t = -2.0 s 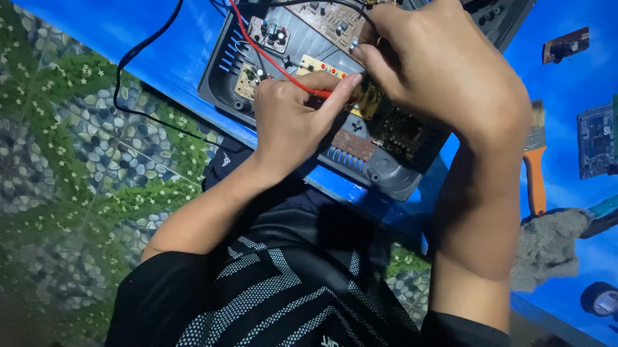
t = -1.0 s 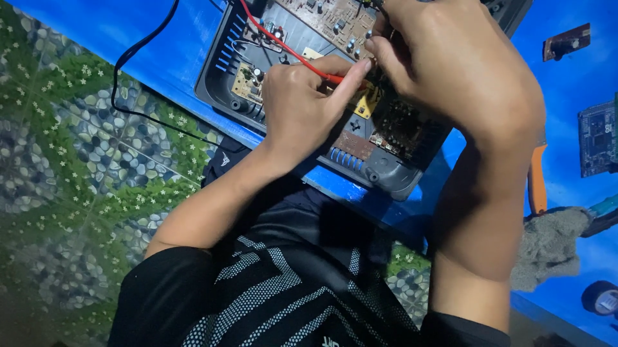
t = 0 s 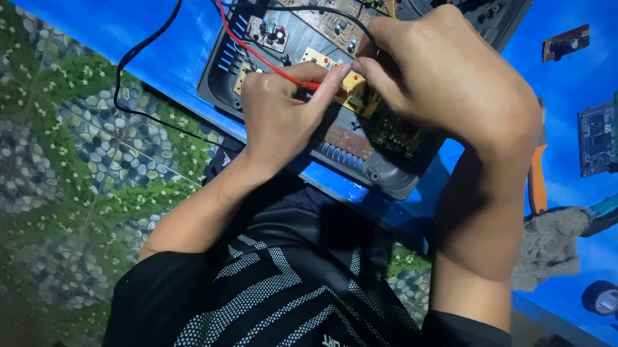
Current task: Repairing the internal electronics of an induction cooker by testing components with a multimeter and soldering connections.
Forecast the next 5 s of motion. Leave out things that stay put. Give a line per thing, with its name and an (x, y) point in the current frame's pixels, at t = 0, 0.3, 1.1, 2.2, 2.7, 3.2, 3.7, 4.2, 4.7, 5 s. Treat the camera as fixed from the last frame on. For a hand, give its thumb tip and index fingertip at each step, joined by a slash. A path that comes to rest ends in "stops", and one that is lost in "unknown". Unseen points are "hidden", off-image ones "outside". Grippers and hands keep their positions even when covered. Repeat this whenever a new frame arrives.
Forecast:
red multimeter probe: (315, 87) (312, 88) (310, 92) (297, 94) (280, 90) (220, 70) (212, 77) (220, 80) (226, 85) (232, 86)
black multimeter probe: (380, 58) (379, 60) (377, 62) (381, 60) (384, 60) (321, 46) (284, 57) (281, 65) stops
left hand: (342, 70)/(337, 76) (338, 71)/(334, 77) (336, 74)/(331, 78) (322, 74)/(320, 82) (302, 69)/(300, 74) (232, 40)/(238, 52) (225, 48)/(234, 64) (234, 54)/(240, 68) (242, 59)/(245, 71) (246, 59)/(251, 70)
right hand: (368, 65)/(380, 49) (367, 69)/(377, 56) (368, 67)/(377, 55) (372, 63)/(375, 45) (373, 62)/(378, 48) (321, 36)/(318, 24) (294, 38)/(289, 31) (291, 51)/(288, 41) (288, 57)/(286, 51) (287, 60)/(287, 54)

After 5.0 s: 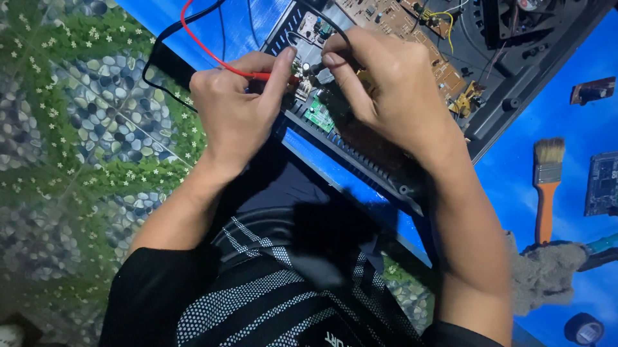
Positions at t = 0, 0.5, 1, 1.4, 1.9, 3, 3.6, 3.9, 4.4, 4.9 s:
red multimeter probe: (267, 77) (269, 76) (253, 68) (255, 63) (256, 70) (254, 79) (252, 84) (261, 83) stops
black multimeter probe: (322, 67) (322, 66) (323, 68) (319, 69) (320, 52) (321, 64) (322, 61) (316, 70) (313, 73) (313, 76)
left hand: (288, 51)/(287, 63) (294, 51)/(291, 65) (276, 40)/(276, 53) (275, 36)/(276, 55) (271, 41)/(276, 56) (271, 52)/(272, 63) (270, 57)/(274, 64) (279, 56)/(278, 68) stops
right hand: (331, 59)/(332, 53) (333, 59)/(335, 52) (333, 60)/(335, 53) (333, 61)/(331, 55) (341, 41)/(334, 34) (337, 48)/(334, 44) (342, 45)/(338, 36) (335, 60)/(330, 55) (328, 64)/(324, 63) (327, 68)/(324, 63)

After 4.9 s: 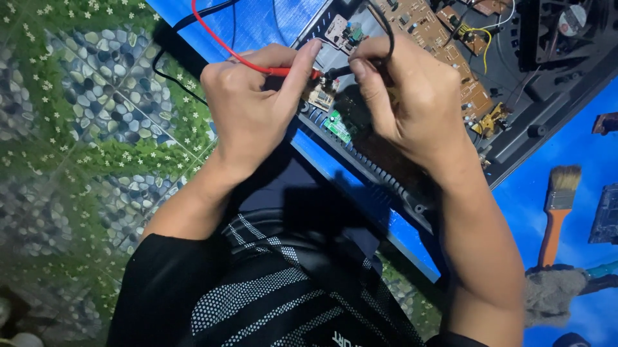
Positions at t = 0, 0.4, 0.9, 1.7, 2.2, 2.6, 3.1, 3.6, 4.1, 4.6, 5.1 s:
red multimeter probe: (287, 72) (292, 76) (293, 78) (295, 82) (300, 91) (302, 93) (302, 93) (305, 94) (303, 93) (308, 97) (309, 95)
left hand: (309, 46)/(306, 60) (314, 49)/(305, 68) (315, 51)/(305, 67) (319, 55)/(310, 69) (323, 64)/(312, 75) (325, 64)/(314, 77) (323, 63)/(313, 75) (327, 68)/(316, 82) (328, 69)/(316, 79) stops

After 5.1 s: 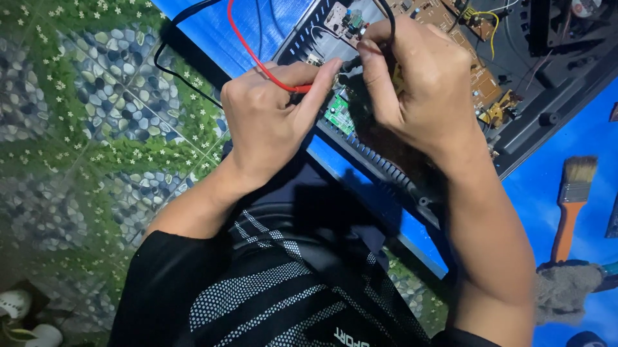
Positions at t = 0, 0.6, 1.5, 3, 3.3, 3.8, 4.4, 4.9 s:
red multimeter probe: (308, 89) (303, 96) (297, 94) (300, 96) (301, 95) (301, 95) (301, 95) (284, 49)
black multimeter probe: (354, 63) (351, 67) (345, 74) (346, 74) (346, 74) (349, 75) (350, 74) (403, 14)
left hand: (330, 63)/(319, 71) (327, 68)/(314, 78) (321, 68)/(311, 75) (325, 70)/(314, 79) (326, 70)/(315, 75) (327, 70)/(313, 74) (327, 70)/(315, 78) (312, 14)/(308, 27)
right hand: (367, 48)/(368, 42) (366, 49)/(365, 48) (358, 58)/(356, 53) (359, 58)/(360, 55) (359, 58)/(360, 54) (362, 57)/(362, 55) (363, 56)/(363, 52) outside

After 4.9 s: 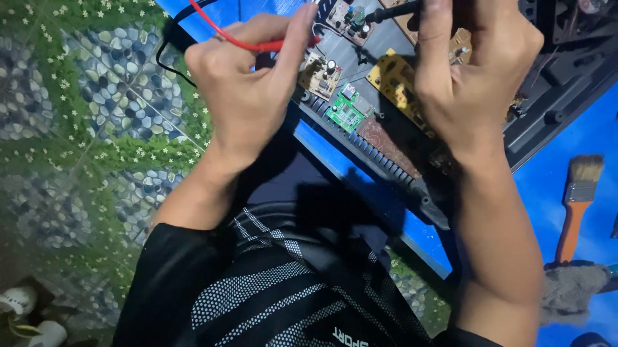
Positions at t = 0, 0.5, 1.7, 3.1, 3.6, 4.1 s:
red multimeter probe: (280, 45) (290, 20) (295, 19) (292, 24) (296, 25) (295, 15)
black multimeter probe: (398, 11) (387, 1) (369, 6) outside (388, 4) outside
left hand: (307, 10)/(304, 24) outside/(291, 30) outside/(303, 28) outside/(315, 2) outside/(315, 9) outside
right hand: outside outside (396, 11)/(396, 6) outside outside outside

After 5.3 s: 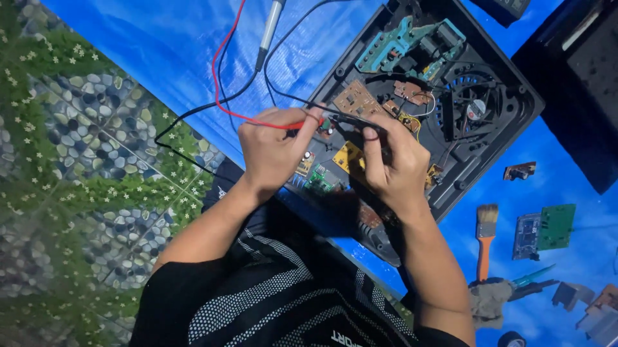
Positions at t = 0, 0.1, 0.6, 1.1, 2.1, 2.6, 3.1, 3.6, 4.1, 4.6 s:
red multimeter probe: (301, 124) (298, 127) (293, 126) (296, 123) (293, 127) (295, 135) (292, 124) (316, 111) (315, 123) (299, 142)
black multimeter probe: (353, 122) (353, 123) (352, 124) (347, 123) (354, 136) (351, 133) (378, 112) (384, 98) (382, 112) (376, 124)
left hand: (316, 109)/(313, 127) (313, 109)/(314, 125) (306, 106)/(310, 122) (313, 105)/(309, 122) (307, 108)/(312, 126) (311, 112)/(313, 133) (308, 102)/(310, 122) (328, 97)/(328, 100) (330, 108)/(333, 123) (305, 110)/(306, 147)
right hand: (369, 130)/(362, 119) (369, 131)/(362, 119) (372, 131)/(363, 121) (364, 131)/(354, 120) (365, 136)/(359, 131) (361, 133)/(354, 131) (398, 119)/(388, 106) (398, 113)/(398, 95) (389, 126)/(387, 113) (373, 138)/(368, 126)

